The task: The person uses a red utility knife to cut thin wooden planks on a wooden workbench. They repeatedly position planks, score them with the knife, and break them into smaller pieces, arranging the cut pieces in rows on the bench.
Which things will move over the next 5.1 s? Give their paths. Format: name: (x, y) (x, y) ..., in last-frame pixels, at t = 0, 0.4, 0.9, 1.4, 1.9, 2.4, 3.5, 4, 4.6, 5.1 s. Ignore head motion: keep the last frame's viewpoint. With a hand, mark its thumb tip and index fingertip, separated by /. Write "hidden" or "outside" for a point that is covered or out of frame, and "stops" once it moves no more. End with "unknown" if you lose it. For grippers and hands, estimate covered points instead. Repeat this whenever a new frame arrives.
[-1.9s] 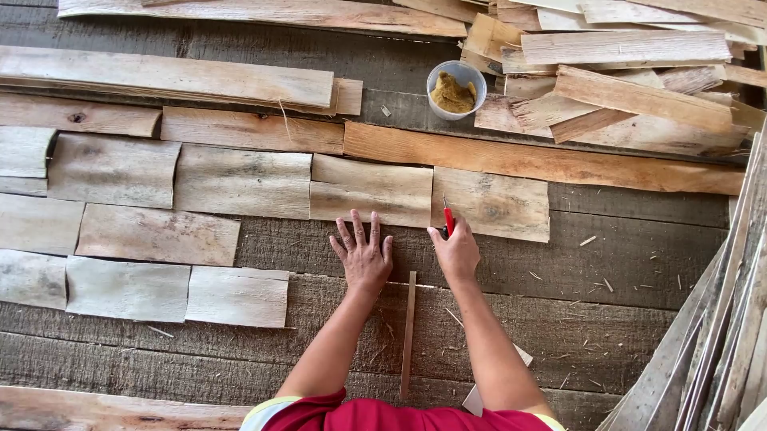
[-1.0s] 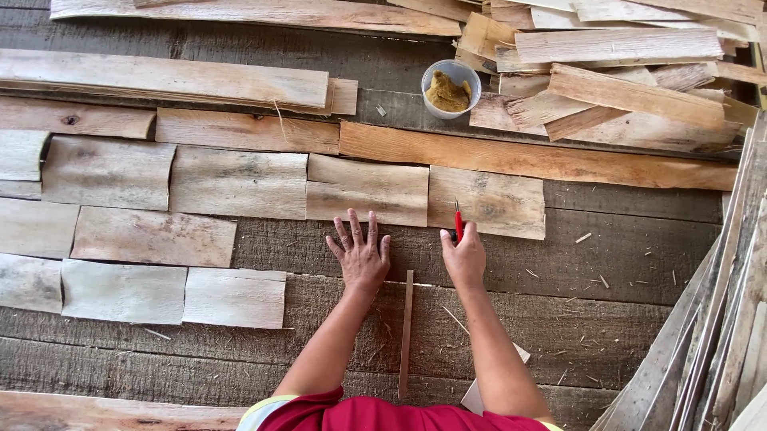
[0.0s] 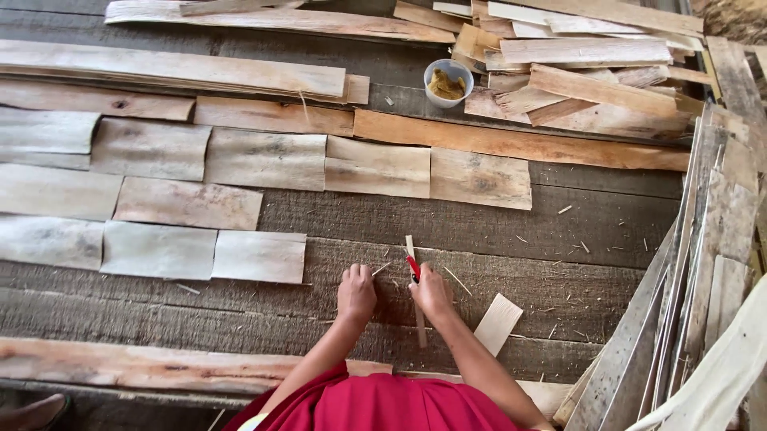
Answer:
red utility knife: (413, 267) (430, 282) (436, 285) (454, 363) (452, 400) outside outside outside (525, 392) (566, 384)
narrow wooden stick: (416, 291) (418, 297) (425, 301) (455, 374) (450, 390) (508, 428) (583, 402) stops
long pale veneer sheet with a split end: (721, 371) (721, 371) (721, 371) (721, 371) (721, 371) (721, 371) (737, 364) (581, 263) (503, 223) (533, 240)
left hand: (372, 279)/(366, 277) (376, 283)/(374, 285) (399, 329)/(398, 321) (374, 375)/(374, 356) (379, 389)/(384, 359) (438, 427)/(458, 416) outside (551, 390)/(549, 341) (439, 314)/(440, 275) (476, 327)/(475, 286)
right hand: (408, 289)/(417, 280) (414, 290)/(418, 289) (411, 309)/(427, 295) (450, 389)/(456, 371) (447, 425)/(454, 409) outside outside outside/(516, 426) (500, 382)/(511, 367) (535, 379)/(550, 359)

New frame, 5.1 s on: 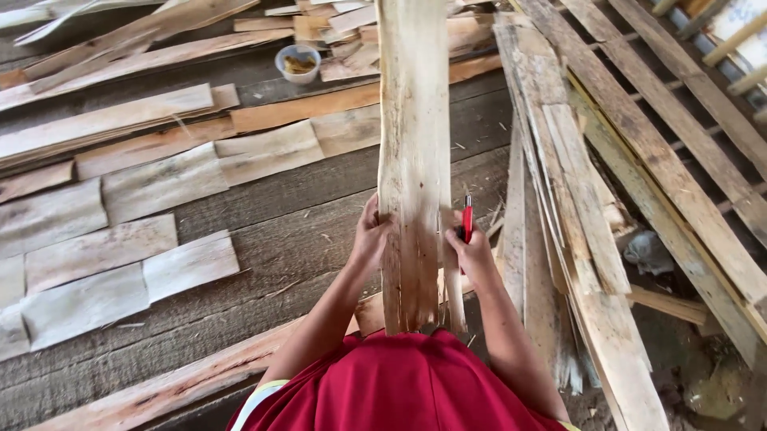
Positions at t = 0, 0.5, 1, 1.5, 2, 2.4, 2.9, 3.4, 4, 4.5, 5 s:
red utility knife: (467, 225) (588, 232) (580, 237) (610, 231) (607, 231) (644, 221) (528, 224) (474, 234) (405, 220) (435, 194) (428, 171)
long pale veneer sheet with a split end: (415, 150) (467, 177) (502, 189) (508, 197) (498, 183) (539, 166) (547, 164) stops
short dark-streaked veneer plank: (585, 198) (585, 198) (592, 174) (586, 174) (588, 174) (648, 133) (474, 140) (340, 219) (291, 268) (337, 239) (342, 237)
left hand: (392, 223)/(378, 195) (458, 228)/(447, 204) (494, 234)/(484, 211) (503, 239)/(492, 216) (496, 229)/(484, 209) (533, 212)/(521, 189) (491, 186)/(487, 182) (358, 230)/(357, 231) (333, 294)/(329, 287) (346, 284)/(328, 253) (357, 253)/(353, 219)
right hand: (444, 232)/(452, 217) (563, 237)/(605, 226) (569, 242)/(581, 236) (590, 237)/(615, 235) (591, 240)/(613, 228) (629, 228)/(654, 218) (522, 234)/(537, 200) (451, 242)/(464, 221) (388, 232)/(393, 210) (424, 209)/(428, 192) (423, 185)/(428, 171)

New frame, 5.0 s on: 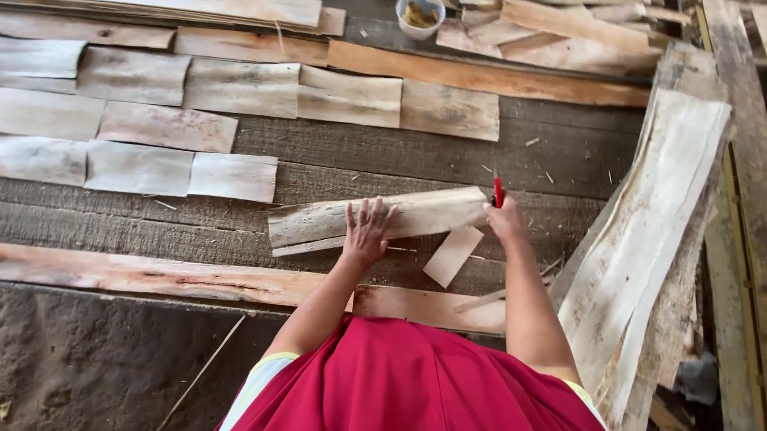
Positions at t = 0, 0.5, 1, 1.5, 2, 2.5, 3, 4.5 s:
red utility knife: (497, 194) (470, 238) (499, 238) (390, 230) (385, 241) (376, 246) (428, 230) (394, 220)
small rectangular wooden guide: (453, 255) (450, 256) (473, 239) (379, 223) (369, 222) stops
left hand: (384, 241)/(395, 208) (393, 243)/(394, 212) (387, 244)/(385, 211) (364, 240)/(370, 212) (367, 246)/(368, 215) stops
right hand: (484, 206)/(497, 193) (449, 252)/(480, 245) (479, 238)/(487, 239) (381, 243)/(395, 220) (380, 259)/(388, 228) (374, 265)/(375, 229) (407, 235)/(421, 230) (381, 218)/(392, 218)

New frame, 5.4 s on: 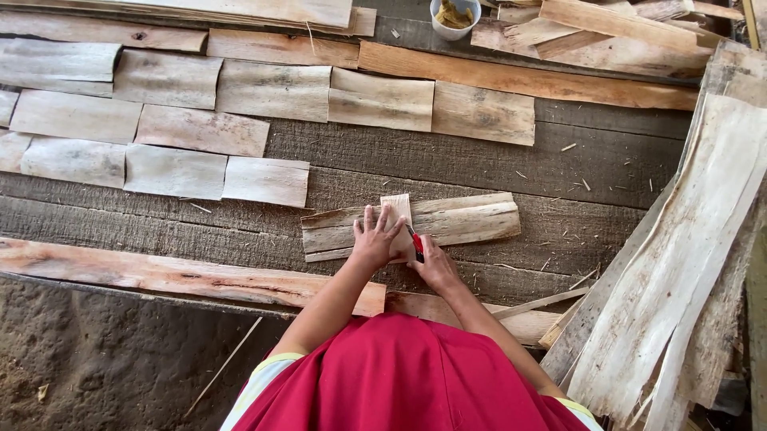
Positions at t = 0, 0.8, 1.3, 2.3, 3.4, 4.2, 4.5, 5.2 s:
red utility knife: (417, 244) (414, 218) (418, 235) (421, 232) (418, 258) (413, 225) (416, 234) (416, 259)
right hand: (409, 265)/(417, 245) (403, 228)/(417, 222) (406, 242)/(417, 231) (411, 231)/(423, 226) (411, 272)/(422, 263) (402, 228)/(414, 218) (404, 243)/(418, 228) (410, 272)/(420, 268)

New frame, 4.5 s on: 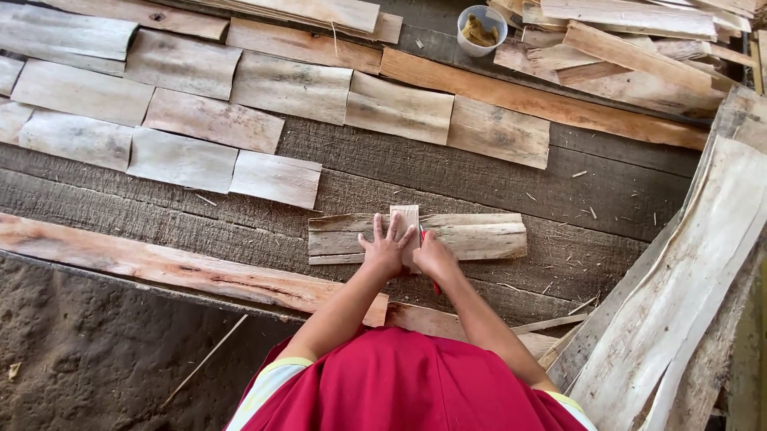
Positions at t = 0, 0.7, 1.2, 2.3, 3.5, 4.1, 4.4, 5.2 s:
red utility knife: (427, 247) (424, 273) (427, 238) (425, 272) (424, 279) (435, 256) (425, 233) (425, 255)
right hand: (414, 255)/(428, 241) (418, 285)/(427, 281) (415, 240)/(427, 235) (417, 283)/(428, 278) (417, 288)/(427, 284) (426, 261)/(436, 256) (415, 240)/(427, 234) (417, 270)/(425, 262)

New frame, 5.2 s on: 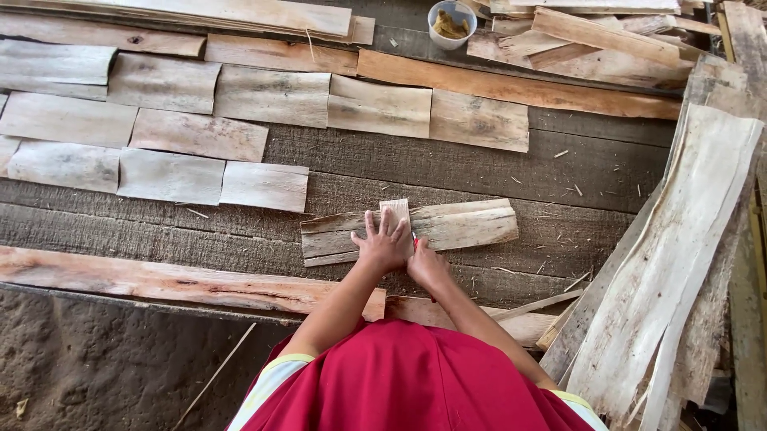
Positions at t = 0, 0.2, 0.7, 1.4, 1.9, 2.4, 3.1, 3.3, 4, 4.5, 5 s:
red utility knife: (416, 245) (418, 253) (418, 264) (418, 269) (421, 273) (422, 271) (422, 268) (421, 272) (432, 292) stops
short dark-streaked veneer plank: (409, 231) (409, 231) (409, 231) (409, 231) (409, 231) (409, 231) (409, 231) (409, 231) (410, 230) (341, 240) (341, 240)
cut rectangular veneer piece: hidden hidden hidden hidden hidden hidden hidden hidden (466, 222) (472, 226) (489, 184)
right hand: (410, 261)/(417, 252) (413, 266)/(421, 257) (410, 273)/(422, 269) (414, 279)/(423, 272) (415, 282)/(426, 276) (417, 280)/(426, 272) (418, 279)/(427, 273) (419, 274)/(434, 264) (506, 204)/(508, 200) (514, 210)/(521, 204) (430, 272)/(442, 263)

